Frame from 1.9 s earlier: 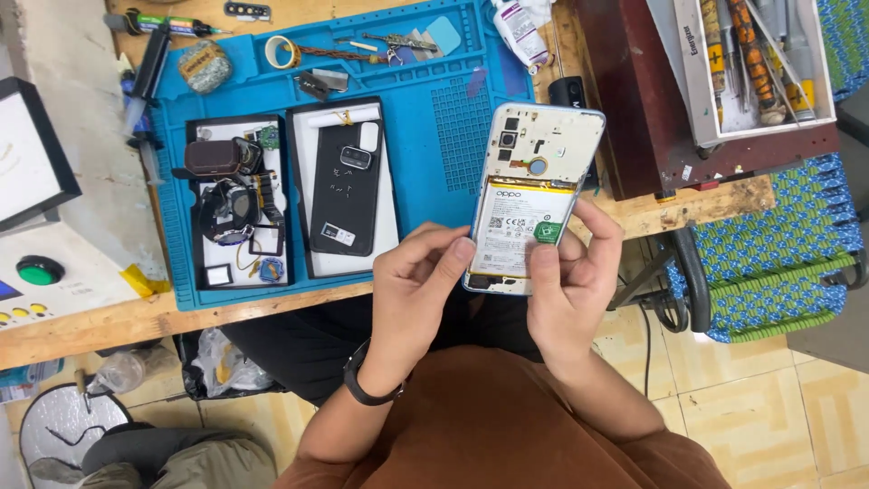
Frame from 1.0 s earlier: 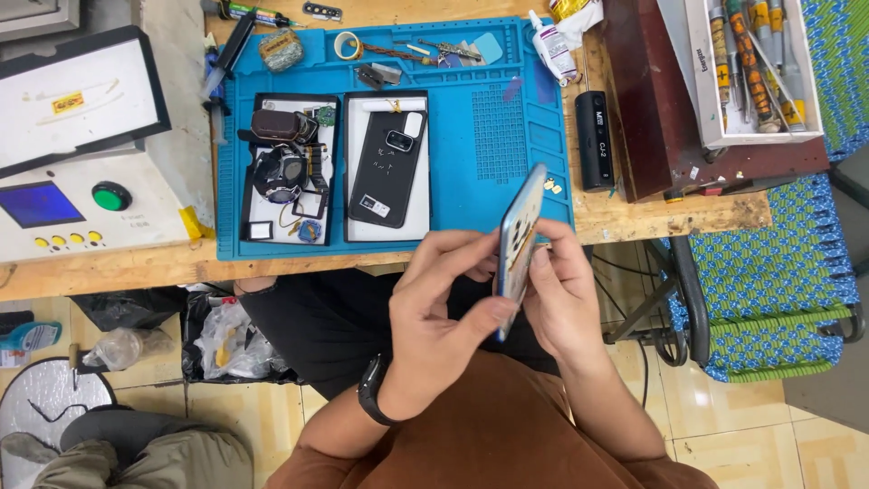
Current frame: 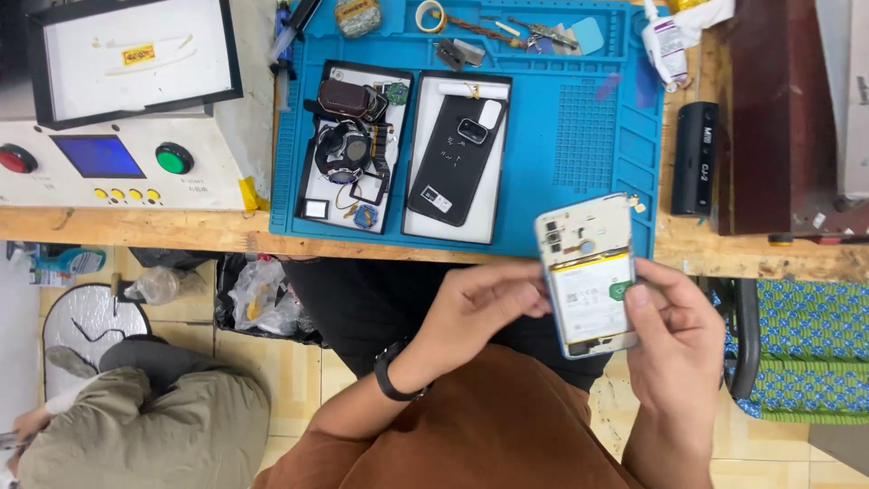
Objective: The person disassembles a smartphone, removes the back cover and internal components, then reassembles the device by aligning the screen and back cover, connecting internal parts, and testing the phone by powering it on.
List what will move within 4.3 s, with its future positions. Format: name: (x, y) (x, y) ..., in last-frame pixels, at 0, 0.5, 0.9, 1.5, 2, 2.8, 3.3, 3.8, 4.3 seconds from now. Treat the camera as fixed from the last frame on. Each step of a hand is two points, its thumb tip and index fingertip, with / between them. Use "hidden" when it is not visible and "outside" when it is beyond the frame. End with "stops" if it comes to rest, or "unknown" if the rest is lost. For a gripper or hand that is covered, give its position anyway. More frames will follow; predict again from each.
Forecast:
blue smartphone without back cover: (591, 276) (558, 187) (599, 199) (597, 216) (585, 237) (576, 242) (576, 245) (573, 242) (566, 236)
small white SIM card tray: (436, 198) (436, 198) (436, 198) (467, 197) (508, 196) (514, 198) (513, 202) stops
left hand: (530, 298)/(546, 267) (453, 253)/(451, 243) (436, 197)/(442, 186) (449, 180)/(442, 183) (504, 196)/(507, 183) (505, 199)/(509, 186) (502, 200)/(506, 190) (497, 200)/(500, 194) (502, 200)/(505, 180)
right hand: (635, 293)/(638, 261) (592, 199)/(599, 177) (645, 210)/(625, 174) (650, 208)/(534, 202) (631, 225)/(527, 245) (627, 233)/(519, 256) (626, 234)/(515, 252) (626, 235)/(511, 241) (618, 230)/(513, 226)

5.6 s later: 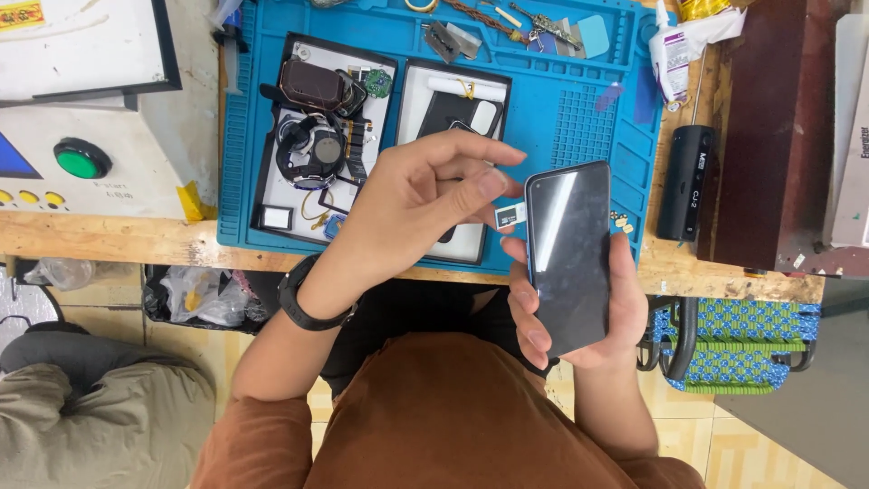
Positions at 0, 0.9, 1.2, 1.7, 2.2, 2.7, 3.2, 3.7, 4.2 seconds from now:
blue smartphone without back cover: (569, 258) (570, 257) (571, 262) (577, 276) (568, 292) (572, 293) (602, 252) (609, 253) (609, 255)
small white SIM card tray: (511, 215) (513, 211) (516, 215) (540, 253) (528, 259) hidden hidden hidden hidden
left hand: (500, 184)/(521, 164) (501, 214)/(512, 205) (513, 219)/(523, 210) (509, 271)/(557, 179) (536, 266)/(574, 211) (545, 250)/(577, 217) (548, 243)/(547, 216) (583, 258)/(596, 244) (579, 259)/(591, 252)
right hand: (621, 238)/(506, 246) (624, 250)/(507, 236) (626, 251)/(510, 243) (613, 254)/(525, 296) (608, 265)/(518, 308) (609, 263)/(518, 306) (623, 307)/(630, 259) (620, 283)/(622, 262) (615, 277)/(611, 266)

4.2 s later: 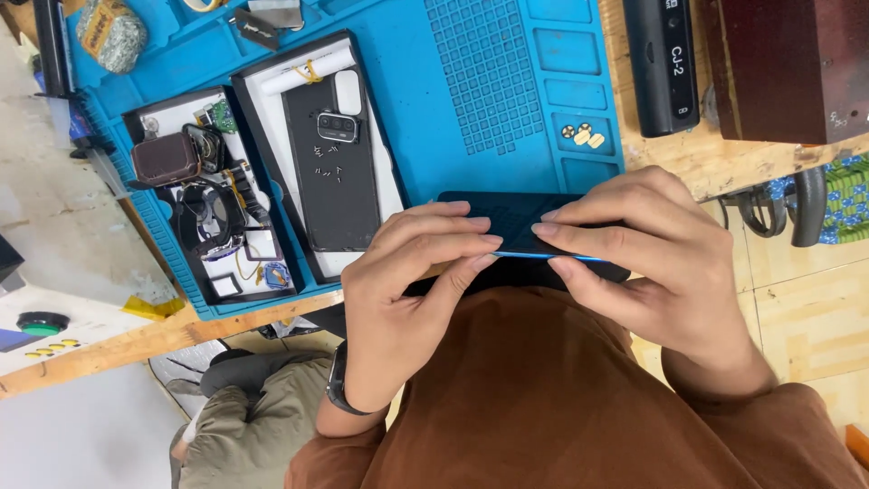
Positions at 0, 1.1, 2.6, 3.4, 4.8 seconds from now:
blue smartphone without back cover: (527, 231) (346, 256) (185, 88) (161, 109) (229, 66)
right hand: (548, 253)/(539, 239) (442, 278)/(311, 268) (226, 14)/(91, 141) (172, 36)/(93, 224) outside/(193, 90)

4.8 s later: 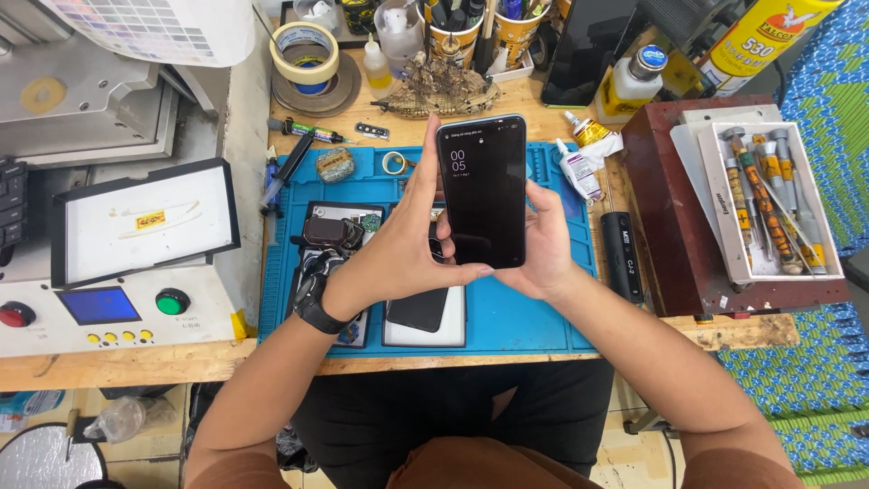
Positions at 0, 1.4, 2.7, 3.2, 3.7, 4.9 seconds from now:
left hand: (493, 268)/(429, 119) (489, 276)/(420, 128) (491, 270)/(422, 128) (493, 270)/(422, 127) (491, 269)/(423, 126) (439, 192)/(432, 134)

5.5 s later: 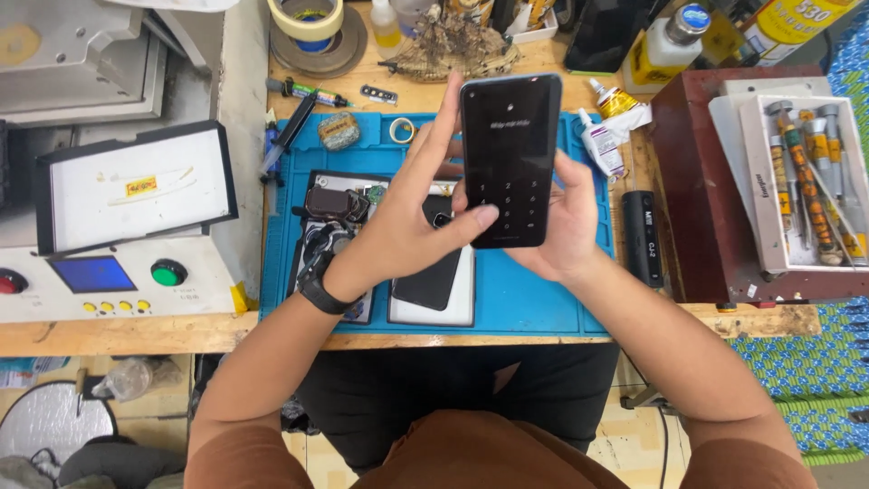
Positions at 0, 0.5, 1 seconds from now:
blue smartphone without back cover: (509, 162) (547, 136) (540, 141)
left hand: (494, 203)/(450, 81) (421, 142)/(414, 151) (444, 195)/(444, 188)
right hand: (553, 149)/(466, 163) (584, 133)/(500, 149) (586, 133)/(488, 154)

